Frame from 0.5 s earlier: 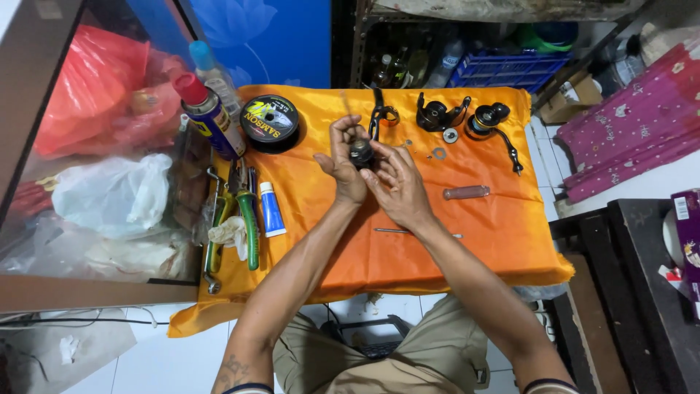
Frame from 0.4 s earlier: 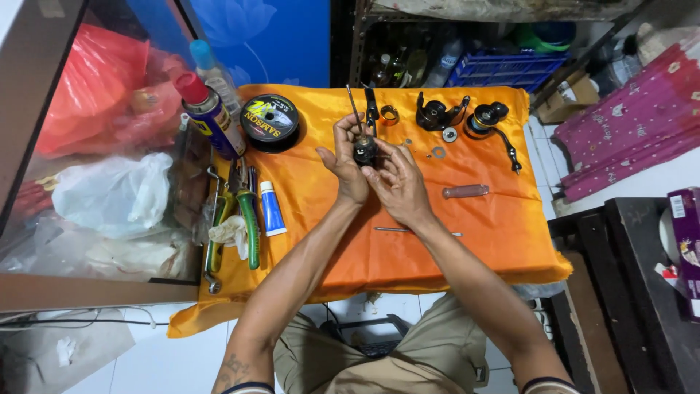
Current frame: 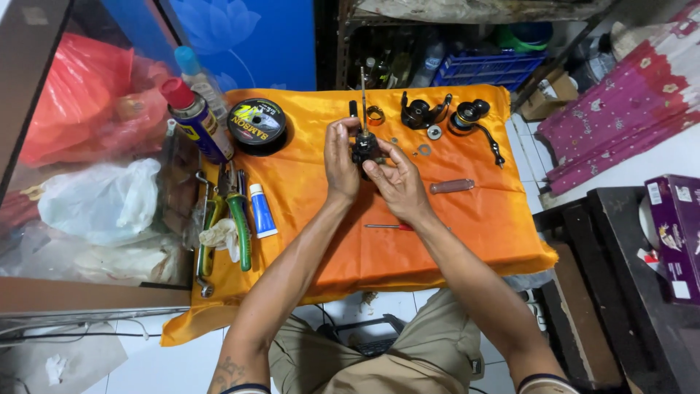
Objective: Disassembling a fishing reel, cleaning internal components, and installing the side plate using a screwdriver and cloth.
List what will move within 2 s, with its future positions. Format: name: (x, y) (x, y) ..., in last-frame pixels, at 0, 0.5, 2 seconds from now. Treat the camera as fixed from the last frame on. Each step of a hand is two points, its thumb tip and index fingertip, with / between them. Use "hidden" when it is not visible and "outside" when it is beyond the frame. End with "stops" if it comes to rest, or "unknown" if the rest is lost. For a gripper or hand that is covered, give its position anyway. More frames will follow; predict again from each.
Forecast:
black fishing reel body with metal shaft: (365, 147) (364, 144) (348, 147)
left hand: (336, 128)/(355, 119) (347, 125)/(377, 122) (338, 122)/(363, 132)
right hand: (367, 161)/(374, 131) (365, 162)/(374, 135) (464, 173)/(468, 155)

